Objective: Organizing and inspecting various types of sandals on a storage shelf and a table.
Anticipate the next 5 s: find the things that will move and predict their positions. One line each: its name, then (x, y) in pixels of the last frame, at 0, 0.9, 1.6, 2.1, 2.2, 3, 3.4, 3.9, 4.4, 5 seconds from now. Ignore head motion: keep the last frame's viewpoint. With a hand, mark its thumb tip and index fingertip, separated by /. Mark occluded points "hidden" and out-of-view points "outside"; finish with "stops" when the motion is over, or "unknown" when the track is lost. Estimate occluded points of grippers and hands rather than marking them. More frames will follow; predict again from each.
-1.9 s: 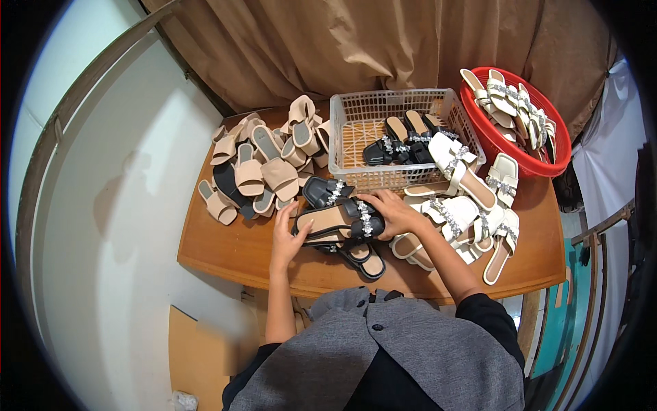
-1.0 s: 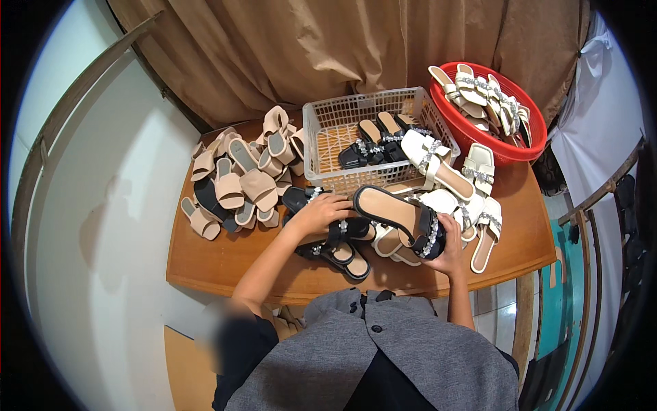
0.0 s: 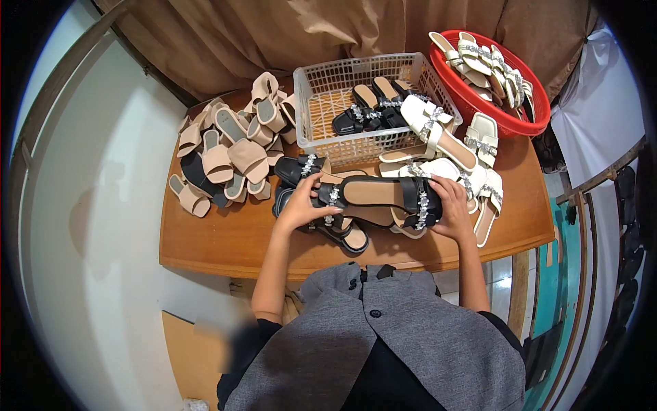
black jeweled slide sandal: (392, 198) (309, 213) (346, 203) (383, 237) (382, 237) (387, 233) (373, 223) (367, 222) (366, 219) (377, 217)
black jeweled slide sandal: (354, 203) (325, 197) (320, 188) (320, 188) (320, 188) (334, 194) (334, 196) (331, 193) (328, 191) (338, 195)
left hand: (339, 215)/(322, 176) (319, 238)/(305, 219) (322, 213)/(321, 199) (368, 217)/(376, 211) (369, 219)/(377, 214) (320, 198)/(312, 182) (321, 201)/(309, 181) (328, 219)/(319, 181) (323, 215)/(324, 174) (323, 212)/(349, 177)
right hand: (428, 219)/(433, 182) (356, 208)/(353, 187) (373, 181)/(368, 165) (400, 212)/(390, 218) (404, 219)/(398, 227) (426, 229)/(417, 237) (412, 223)/(401, 227) (389, 245)/(393, 227) (391, 237)/(394, 223) (406, 231)/(407, 217)

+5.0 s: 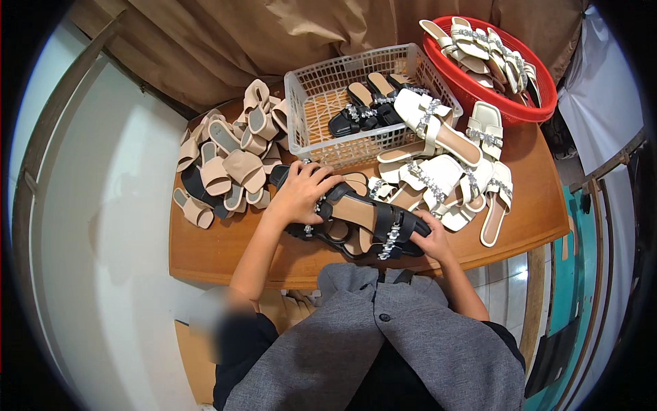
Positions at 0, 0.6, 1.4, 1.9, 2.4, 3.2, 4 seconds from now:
black jeweled slide sandal: (377, 221) (387, 229) (373, 227) (368, 226) (357, 223) stops
black jeweled slide sandal: (331, 201) (347, 223) (345, 222) (345, 222) (341, 218) stops
left hand: (319, 218)/(342, 181) (341, 237)/(354, 201) (343, 236)/(352, 202) (350, 243)/(355, 199) (327, 244)/(320, 188) (325, 241)/(313, 192) (336, 243)/(313, 213)
right hand: (407, 234)/(408, 218) (416, 233)/(416, 220) (399, 223)/(397, 217) (406, 219)/(399, 209) (381, 259)/(383, 204) (368, 243)/(369, 208) (378, 259)/(387, 214)

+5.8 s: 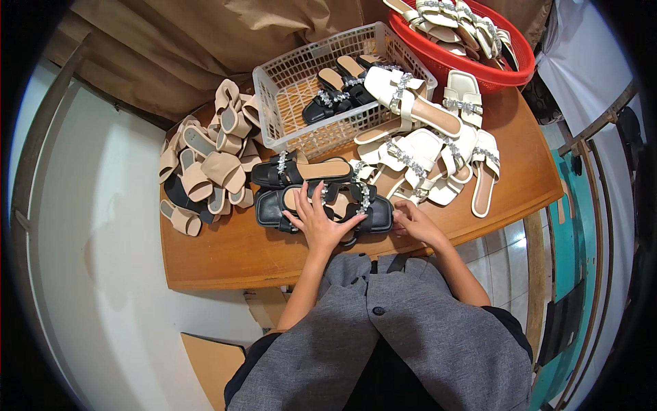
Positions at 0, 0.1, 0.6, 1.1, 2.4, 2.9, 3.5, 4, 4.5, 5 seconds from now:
black jeweled slide sandal: (344, 206) (344, 205) (344, 209) (338, 215) (469, 340) (510, 403) outside outside hidden hidden
black jeweled slide sandal: (324, 202) (325, 202) (321, 205) (314, 207) (487, 325) (529, 396) outside hidden hidden hidden
left hand: (363, 218)/(320, 186) (362, 218)/(319, 186) (358, 221)/(312, 191) (350, 225)/(289, 212) (451, 357)/(465, 339) (499, 410)/(510, 399) outside outside unknown
right hand: (393, 213)/(395, 207) (390, 213)/(393, 206) (382, 220)/(382, 214) (369, 228)/(359, 217) (435, 363)/(453, 348) outside/(480, 407) outside outside unknown

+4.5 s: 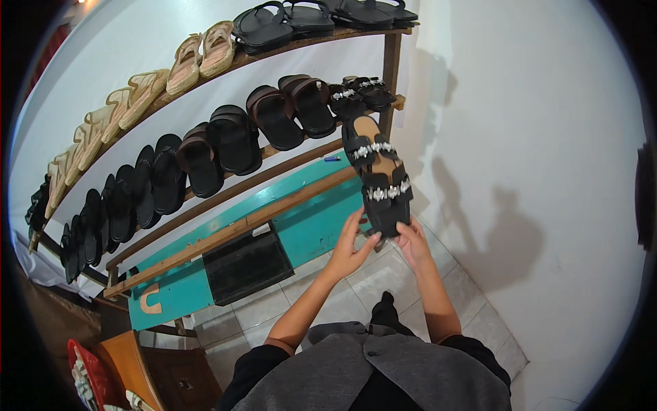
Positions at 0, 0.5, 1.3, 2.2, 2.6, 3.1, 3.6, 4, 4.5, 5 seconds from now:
black jeweled slide sandal: (380, 183) (356, 93) (346, 90) (348, 88) (346, 91) (346, 91) (348, 90) (343, 96) (341, 96) (352, 91)
black jeweled slide sandal: (372, 154) (346, 73) (338, 77) (341, 75) (341, 78) (341, 77) (342, 76) (339, 81) (338, 81) (348, 75)
left hand: (377, 239)/(362, 206) (349, 146)/(332, 125) (350, 135)/(339, 116) (369, 123)/(340, 102) (362, 137)/(347, 104) (360, 133)/(347, 102) (364, 130)/(346, 103) (362, 124)/(346, 106) (360, 123)/(343, 111) (372, 120)/(356, 107)
right hand: (397, 225)/(394, 211) (377, 114)/(370, 113) (361, 99)/(356, 113) (361, 102)/(360, 118) (394, 110)/(385, 134) (390, 103)/(381, 111) (383, 127)/(372, 132) (358, 134)/(350, 132) (354, 128)/(349, 129) (367, 123)/(363, 124)

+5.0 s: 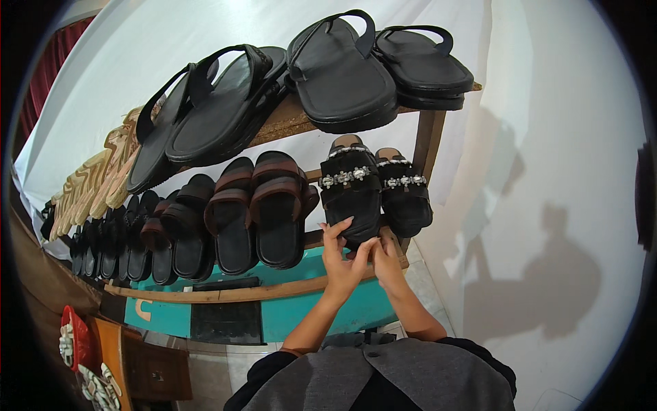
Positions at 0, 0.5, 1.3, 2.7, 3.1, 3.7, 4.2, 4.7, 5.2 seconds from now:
left hand: (368, 242)/(347, 222) (366, 242)/(348, 227) (363, 261)/(324, 233) unknown
right hand: (368, 236)/(367, 228) (370, 238)/(361, 241) (366, 266)/(356, 268) unknown

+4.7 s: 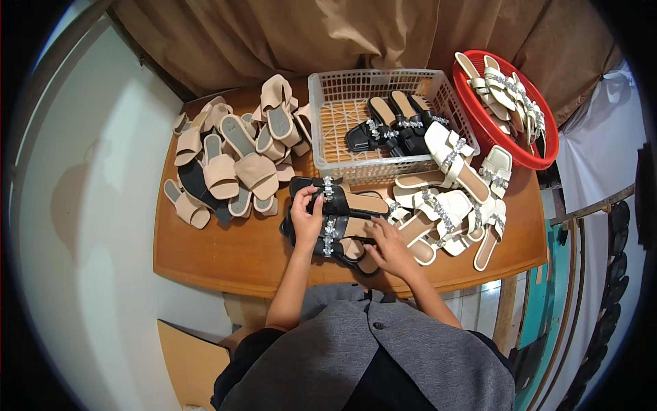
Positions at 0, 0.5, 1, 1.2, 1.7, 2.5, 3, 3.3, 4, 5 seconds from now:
black jeweled slide sandal: (337, 227) (324, 237) (333, 245) (345, 243) (371, 240) (384, 244) (385, 242) (368, 241) (351, 223) (403, 235)
left hand: (321, 198)/(316, 190) (294, 246)/(287, 240) (309, 249)/(292, 235) (326, 253)/(303, 230) (321, 274)/(336, 242) (376, 285)/(336, 239) (377, 273)/(352, 238) (365, 265)/(351, 238) (354, 248)/(357, 234) (336, 258)/(321, 215)
right hand: (369, 248)/(369, 229) (374, 243)/(377, 225) (378, 244)/(382, 229) (391, 234)/(397, 220) (424, 223)/(403, 205) (412, 221)/(408, 195) (415, 225)/(406, 193) (402, 253)/(396, 208) (373, 278)/(371, 261) (454, 236)/(451, 228)

